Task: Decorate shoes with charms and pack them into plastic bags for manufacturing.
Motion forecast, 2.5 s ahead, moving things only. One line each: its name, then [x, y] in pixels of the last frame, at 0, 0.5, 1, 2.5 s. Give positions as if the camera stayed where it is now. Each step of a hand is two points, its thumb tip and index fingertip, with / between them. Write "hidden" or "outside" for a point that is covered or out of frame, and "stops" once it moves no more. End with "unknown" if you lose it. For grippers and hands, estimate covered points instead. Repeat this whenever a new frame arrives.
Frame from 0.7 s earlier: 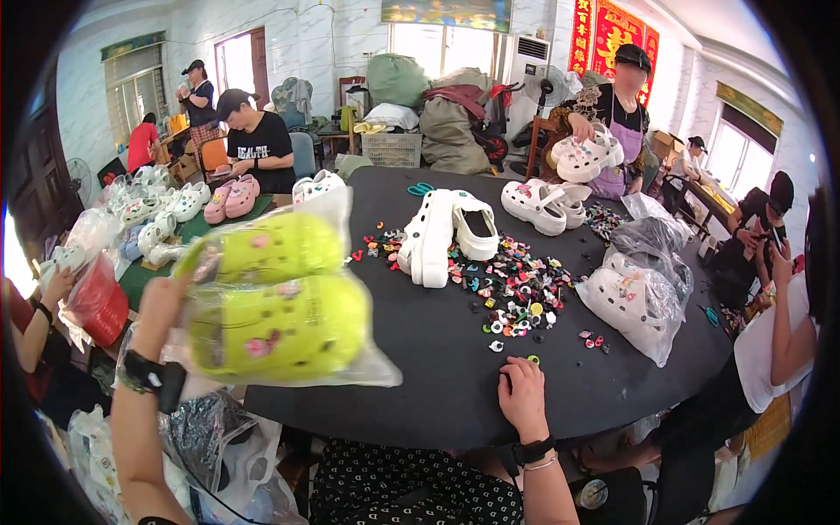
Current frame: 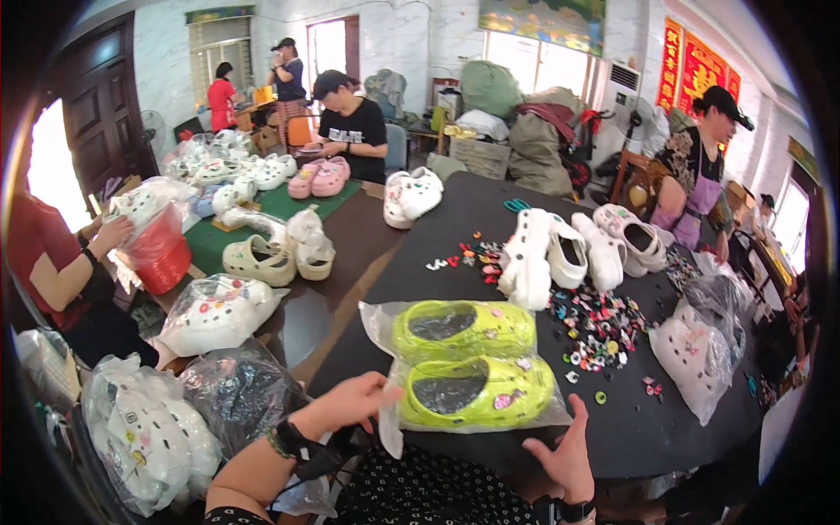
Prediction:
lime green clogs in clear plastic bag: [469, 364] [490, 364] [497, 366] [526, 353]
left hand: [399, 390]/[392, 396] [482, 440]/[485, 420] [482, 466]/[486, 469] [443, 444]/[440, 455]
right hand: [528, 445]/[575, 398] [576, 384]/[590, 357] [533, 452]/[548, 424] [444, 452]/[432, 469]

